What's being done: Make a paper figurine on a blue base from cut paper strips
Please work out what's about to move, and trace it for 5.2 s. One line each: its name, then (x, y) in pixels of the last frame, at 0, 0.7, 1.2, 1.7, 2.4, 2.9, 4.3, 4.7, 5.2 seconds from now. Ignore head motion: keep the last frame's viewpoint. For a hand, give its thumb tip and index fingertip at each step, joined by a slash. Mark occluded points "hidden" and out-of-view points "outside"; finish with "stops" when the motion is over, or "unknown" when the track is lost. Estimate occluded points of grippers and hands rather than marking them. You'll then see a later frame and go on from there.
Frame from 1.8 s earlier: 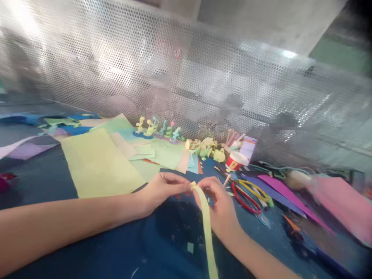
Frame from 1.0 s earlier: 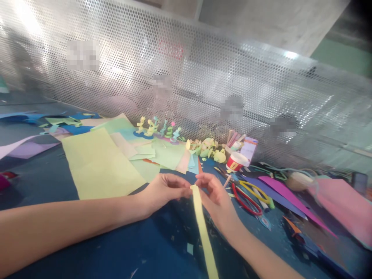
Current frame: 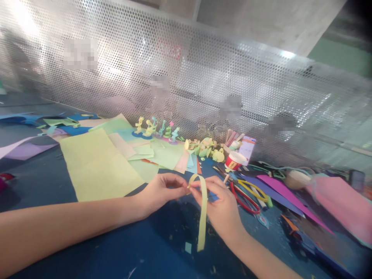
yellow paper strip: (204, 201) (193, 202) (191, 185) (186, 187) (186, 189) (185, 189) (197, 190) (198, 192) (195, 191)
left hand: (190, 190)/(189, 191) (190, 190)/(189, 189) (189, 187)/(186, 195) (188, 182)/(183, 195) (187, 184)/(187, 192) (187, 183)/(188, 191) (190, 192)/(190, 196) stops
right hand: (195, 189)/(191, 184) (193, 189)/(189, 191) (192, 186)/(190, 190) (194, 185)/(192, 181) (185, 192)/(184, 197) (193, 194)/(188, 190) (191, 187)/(189, 189) (191, 188)/(194, 190) (197, 190)/(191, 189)

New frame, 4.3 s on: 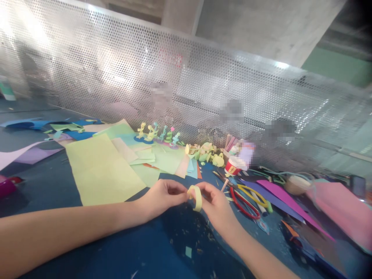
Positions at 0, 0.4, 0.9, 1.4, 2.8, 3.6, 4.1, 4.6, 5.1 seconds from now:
yellow paper strip: (197, 195) (198, 196) (195, 195) (191, 205) (188, 191) (192, 200) (203, 200) (192, 181) (194, 174)
left hand: (191, 196)/(190, 200) (189, 193)/(189, 199) (189, 195)/(187, 199) (188, 197)/(188, 200) (187, 189)/(185, 199) (189, 190)/(188, 199) (190, 193)/(189, 199) stops
right hand: (192, 192)/(190, 193) (191, 192)/(194, 194) (197, 194)/(192, 193) (193, 193)/(191, 193) (197, 186)/(191, 187) (194, 193)/(194, 194) (191, 191)/(191, 190) (191, 191)/(192, 196) (195, 193)/(194, 193)

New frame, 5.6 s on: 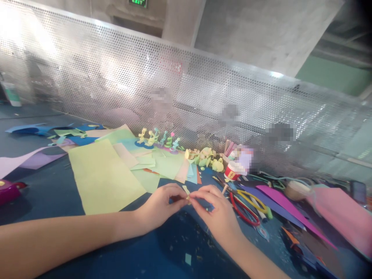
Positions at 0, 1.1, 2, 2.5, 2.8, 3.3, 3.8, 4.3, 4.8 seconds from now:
yellow paper strip: (187, 192) (189, 194) (189, 195) (188, 200) (186, 204) (186, 190) (185, 186) (192, 187) (193, 189)
left hand: (188, 201)/(190, 205) (187, 196)/(186, 200) (187, 201)/(188, 206) (188, 195)/(187, 197) (187, 194)/(187, 197) (187, 196)/(187, 199) (189, 200)/(190, 198) (190, 204)/(188, 200) (191, 205)/(188, 207)
right hand: (193, 199)/(190, 198) (195, 196)/(192, 194) (193, 198)/(191, 201) (195, 194)/(193, 189) (191, 206)/(185, 203) (193, 200)/(192, 200) (193, 198)/(196, 192) (191, 198)/(190, 200) (192, 199)/(191, 204)

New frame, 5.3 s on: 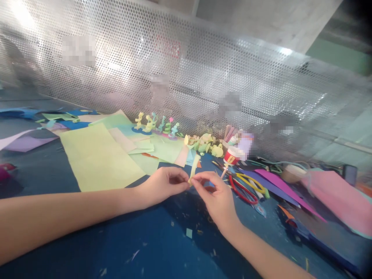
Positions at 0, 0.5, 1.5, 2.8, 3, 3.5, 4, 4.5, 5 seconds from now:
yellow paper strip: (194, 170) (190, 180) (187, 190) (190, 173) (189, 173) (190, 175) (192, 177) (194, 176) (190, 178)
left hand: (191, 185)/(191, 186) (188, 183)/(190, 185) (189, 180)/(188, 184) (190, 181)/(191, 183) (190, 180)/(190, 182) (190, 183)/(189, 185) (186, 183)/(188, 185) (187, 178)/(190, 177) (188, 176)/(186, 171)

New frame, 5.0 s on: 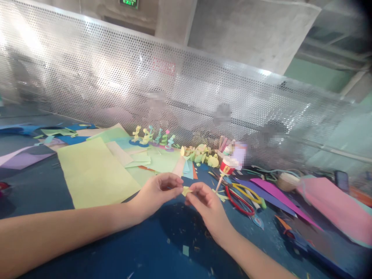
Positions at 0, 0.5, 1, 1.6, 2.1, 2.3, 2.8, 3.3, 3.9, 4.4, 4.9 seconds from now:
left hand: (183, 189)/(182, 184) (183, 190)/(184, 192) (184, 191)/(185, 192) (184, 190)/(187, 191) (184, 190)/(184, 187) (184, 190)/(184, 184) (184, 191)/(184, 183) (182, 190)/(184, 185) (184, 190)/(185, 188) (184, 189)/(186, 186) (184, 187)/(187, 196)

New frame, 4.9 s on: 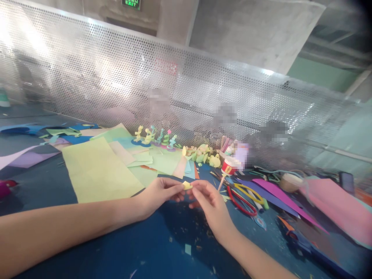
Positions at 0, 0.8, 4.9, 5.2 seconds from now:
yellow paper strip: (187, 185) (189, 194) (180, 178) (181, 180)
left hand: (186, 186)/(189, 195) (187, 190)/(189, 196) (181, 179)/(183, 180) (182, 180)/(183, 176)

